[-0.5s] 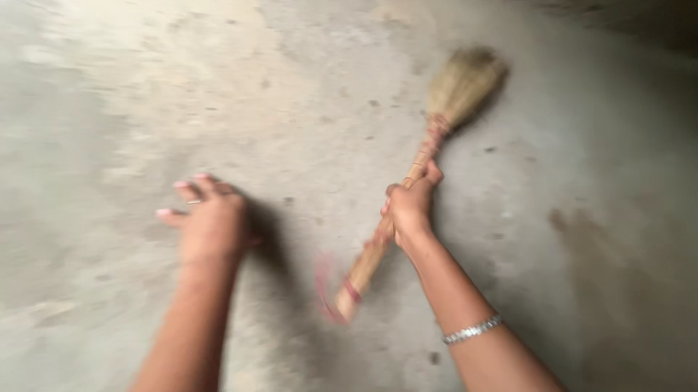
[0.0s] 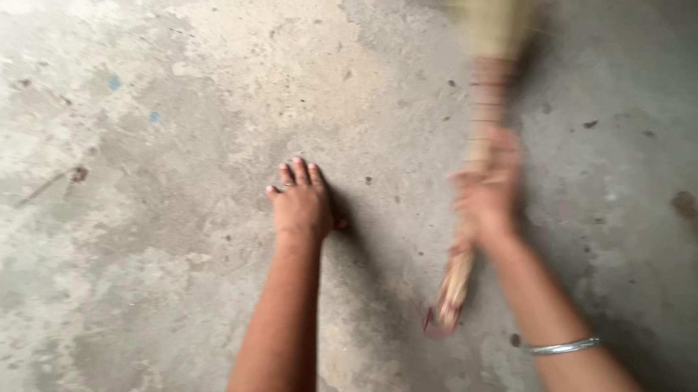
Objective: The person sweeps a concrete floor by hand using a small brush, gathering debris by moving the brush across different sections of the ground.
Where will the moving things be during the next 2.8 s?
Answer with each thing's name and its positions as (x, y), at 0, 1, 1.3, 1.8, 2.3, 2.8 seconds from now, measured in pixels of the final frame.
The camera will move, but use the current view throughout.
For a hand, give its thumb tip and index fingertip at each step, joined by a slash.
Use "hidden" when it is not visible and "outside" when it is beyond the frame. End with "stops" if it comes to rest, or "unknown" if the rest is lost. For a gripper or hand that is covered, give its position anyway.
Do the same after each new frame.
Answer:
straw hand broom: (482, 142) (517, 205) (341, 177) (547, 173) (464, 121) (347, 156)
right hand: (460, 180)/(501, 138) (509, 187)/(555, 175) (374, 221)/(377, 164) (486, 180)/(528, 152) (448, 164)/(475, 110) (365, 205)/(374, 137)

